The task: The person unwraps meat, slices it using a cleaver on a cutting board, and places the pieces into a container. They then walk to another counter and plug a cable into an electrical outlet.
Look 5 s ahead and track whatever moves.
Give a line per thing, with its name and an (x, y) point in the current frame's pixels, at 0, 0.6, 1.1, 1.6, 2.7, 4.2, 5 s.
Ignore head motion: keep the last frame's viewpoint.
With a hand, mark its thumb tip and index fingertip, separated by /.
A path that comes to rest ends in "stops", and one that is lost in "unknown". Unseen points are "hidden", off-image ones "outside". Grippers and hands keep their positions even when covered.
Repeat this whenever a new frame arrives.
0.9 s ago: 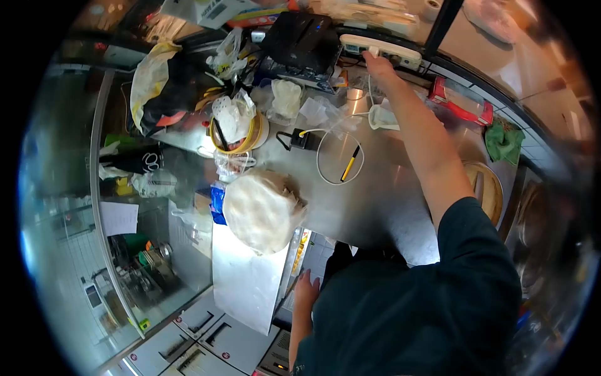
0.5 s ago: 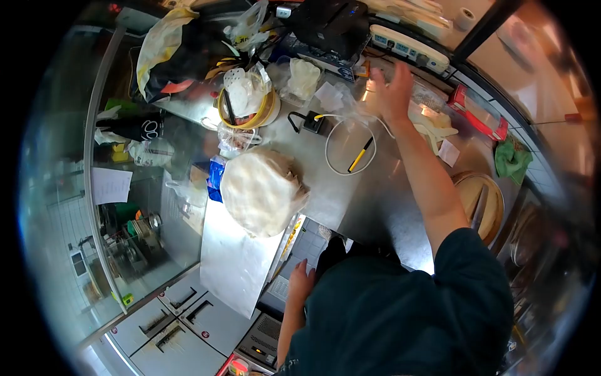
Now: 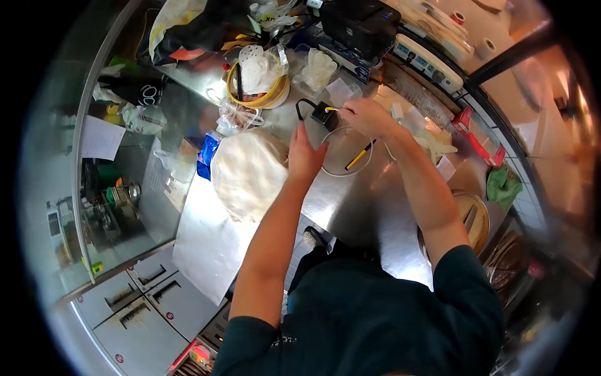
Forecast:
black power bank with strap: (323, 114) (324, 113) (300, 112) (311, 112) (290, 102) stops
white charging cable with yellow tip: (347, 146) (341, 135) (352, 141) stops
left hand: (324, 144)/(301, 123) (333, 120)/(318, 115) (308, 119)/(294, 112) (313, 125)/(308, 109) (288, 113)/(289, 93) (275, 270)/(266, 253) (252, 290)/(242, 280)
right hand: (341, 112)/(347, 117) (334, 89)/(335, 101) (377, 112)/(389, 90) (384, 147)/(390, 127) (402, 167)/(409, 151) (362, 289)/(356, 292) (319, 291)/(328, 280)

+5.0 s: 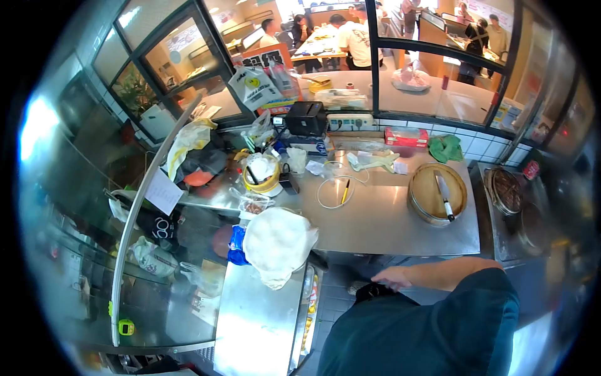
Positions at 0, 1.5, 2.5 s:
left hand: (314, 336)/(300, 331) outside outside
right hand: (372, 281)/(376, 281) (309, 335)/(308, 325) outside

